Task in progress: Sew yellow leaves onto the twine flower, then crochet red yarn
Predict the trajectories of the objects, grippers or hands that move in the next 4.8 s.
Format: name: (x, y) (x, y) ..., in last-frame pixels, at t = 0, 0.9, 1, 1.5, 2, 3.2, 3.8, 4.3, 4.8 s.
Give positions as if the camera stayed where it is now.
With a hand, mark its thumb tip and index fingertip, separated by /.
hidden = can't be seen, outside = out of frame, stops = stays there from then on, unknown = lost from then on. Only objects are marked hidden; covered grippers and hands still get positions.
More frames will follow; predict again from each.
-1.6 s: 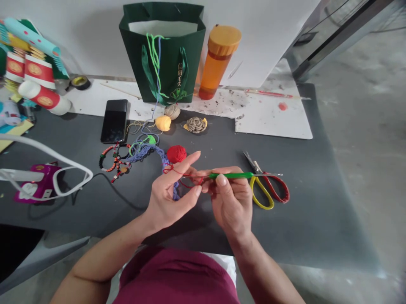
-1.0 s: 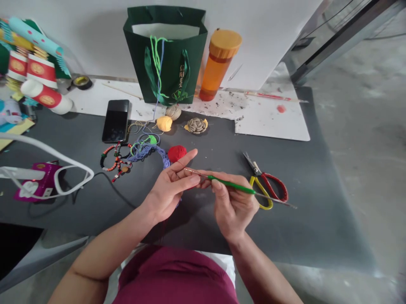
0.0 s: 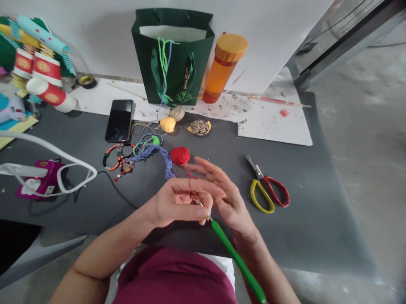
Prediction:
green-handled crochet hook: (236, 258) (215, 290) (217, 290) (224, 274) (224, 212) (225, 197) (251, 176) (242, 182) (245, 183)
red yarn strand with crochet stitches: (192, 187) (204, 203) (204, 199) (220, 200) (197, 195) (198, 177) (203, 178) (206, 180) (203, 178)
left hand: (209, 213)/(222, 194) (210, 250)/(212, 257) (211, 249)/(213, 257) (215, 234)/(212, 240) (203, 183)/(194, 174) (206, 179)/(198, 147) (208, 183)/(205, 155) (208, 180)/(205, 157) (208, 181)/(202, 150)
right hand: (208, 190)/(198, 161) (210, 204)/(205, 205) (209, 197)/(206, 201) (241, 168)/(232, 181) (198, 182)/(202, 187) (205, 187)/(205, 184) (241, 174)/(234, 176) (221, 181)/(219, 179) (224, 180)/(221, 177)

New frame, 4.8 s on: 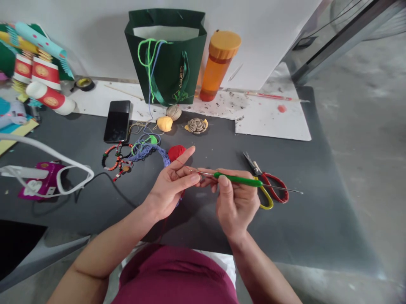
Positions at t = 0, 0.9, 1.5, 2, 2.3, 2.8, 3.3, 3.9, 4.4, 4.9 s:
green-handled crochet hook: (239, 179) (221, 195) (237, 168) (217, 200) (243, 179) (235, 175) (235, 184) (235, 176) (236, 185) (231, 176)
right hand: (218, 176)/(216, 174) (204, 184)/(201, 181) (225, 167)/(219, 171) (200, 186)/(198, 183) (225, 177)/(222, 175) (218, 173)/(214, 173) (213, 180)/(212, 175) (218, 175)/(213, 174) (216, 181)/(212, 175) (216, 173)/(211, 173)

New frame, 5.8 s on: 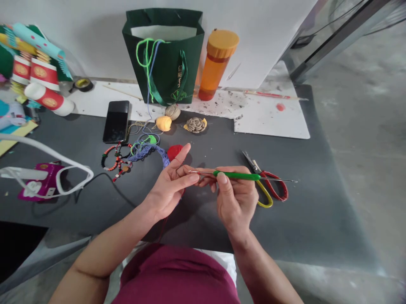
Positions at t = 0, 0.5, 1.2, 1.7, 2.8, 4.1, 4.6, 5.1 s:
green-handled crochet hook: (238, 176) (247, 173) (233, 171) (226, 188) (231, 179) (223, 191) (235, 181) (230, 174)
left hand: (199, 175)/(191, 145) (199, 175)/(194, 145) (200, 175)/(197, 150) (202, 176)/(191, 144) (201, 176)/(193, 149) (200, 174)/(191, 147) (200, 178)/(194, 146) (202, 178)/(201, 152)
right hand: (217, 174)/(217, 173) (232, 171)/(230, 173) (215, 171)/(213, 171) (205, 181)/(205, 178) (209, 178)/(206, 173) (204, 182)/(201, 179) (213, 179)/(212, 175) (214, 171)/(211, 171)

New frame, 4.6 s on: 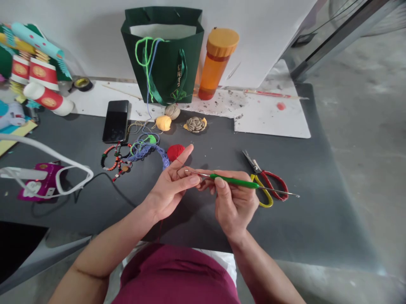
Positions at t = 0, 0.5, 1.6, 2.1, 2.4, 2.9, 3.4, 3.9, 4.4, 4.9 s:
green-handled crochet hook: (235, 181) (230, 174) (229, 173) (232, 178) (230, 184) (230, 174) (225, 190) (242, 168) (233, 172) (234, 165)
left hand: (200, 177)/(194, 146) (202, 178)/(201, 152) (205, 180)/(204, 156) (202, 175)/(196, 150) (201, 175)/(193, 146) (202, 178)/(198, 151) (201, 176)/(199, 151) (201, 177)/(199, 155) (203, 179)/(204, 155) (203, 181)/(208, 160)
right hand: (213, 179)/(212, 175) (214, 171)/(211, 171) (218, 171)/(213, 171) (211, 177)/(207, 174) (209, 181)/(207, 176) (215, 171)/(212, 172) (206, 183)/(206, 178) (229, 167)/(224, 170) (220, 170)/(216, 170) (228, 163)/(219, 167)

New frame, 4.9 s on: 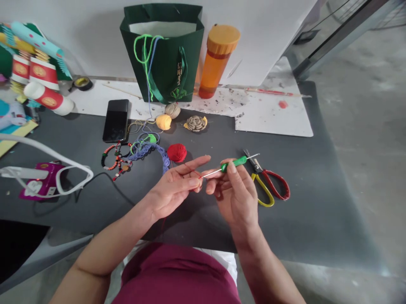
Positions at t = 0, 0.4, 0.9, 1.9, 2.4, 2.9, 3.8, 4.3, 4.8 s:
green-handled crochet hook: (234, 164) (227, 176) (219, 195) (225, 185) (246, 176) (233, 173) (235, 164) (228, 184) (248, 174)
red yarn strand with crochet stitches: (201, 180) (195, 179) (196, 173) (196, 173) (197, 173) (199, 174) (199, 176) (197, 173) (198, 173)
left hand: (202, 181)/(207, 159) (205, 182)/(173, 134) (202, 176)/(186, 141) (201, 174)/(188, 141) (200, 173)/(188, 141) (201, 173)/(197, 150) (202, 179)/(201, 155) (200, 174)/(193, 145) (199, 173)/(197, 151)
right hand: (228, 162)/(219, 166) (212, 177)/(206, 175) (201, 183)/(198, 181) (205, 180)/(202, 175) (228, 173)/(226, 172) (215, 173)/(212, 172) (226, 163)/(218, 168) (207, 179)/(204, 174) (232, 172)/(228, 172)

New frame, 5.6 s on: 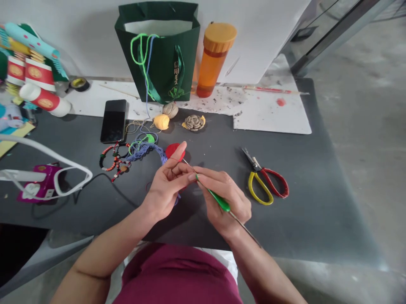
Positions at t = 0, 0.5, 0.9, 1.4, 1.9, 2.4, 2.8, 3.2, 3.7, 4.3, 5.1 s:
green-handled crochet hook: (216, 198) (241, 166) (229, 171) (233, 180) (226, 170) (218, 173) (186, 157) (58, 123) (43, 116) (167, 125) (168, 129)
red yarn strand with crochet stitches: (193, 171) (197, 173) (197, 173) (196, 172) (198, 176) (188, 180) (175, 188) (152, 176) (153, 177) (161, 181) (153, 175)
blue crocheted yarn strip: (162, 155) (162, 155) (162, 155) (162, 155) (162, 155) (162, 155) (162, 155) (162, 155) (162, 155) (162, 155) (170, 184)
left hand: (198, 173)/(189, 143) (200, 175)/(197, 154) (197, 171)/(197, 154) (199, 176)/(195, 150) (202, 178)/(201, 154) (188, 173)/(191, 146) (170, 158)/(163, 123) (108, 126)/(97, 115) (94, 128)/(77, 113) (156, 142)/(148, 138) (155, 147)/(145, 129)
right hand: (199, 185)/(196, 181) (229, 166)/(222, 169) (214, 170)/(210, 170) (213, 176)/(210, 172) (213, 168)/(211, 169) (196, 176)/(192, 157) (183, 181)/(173, 196) (193, 172)/(198, 202) (194, 196)/(201, 200) (194, 224)/(195, 229) (185, 190)/(177, 188)

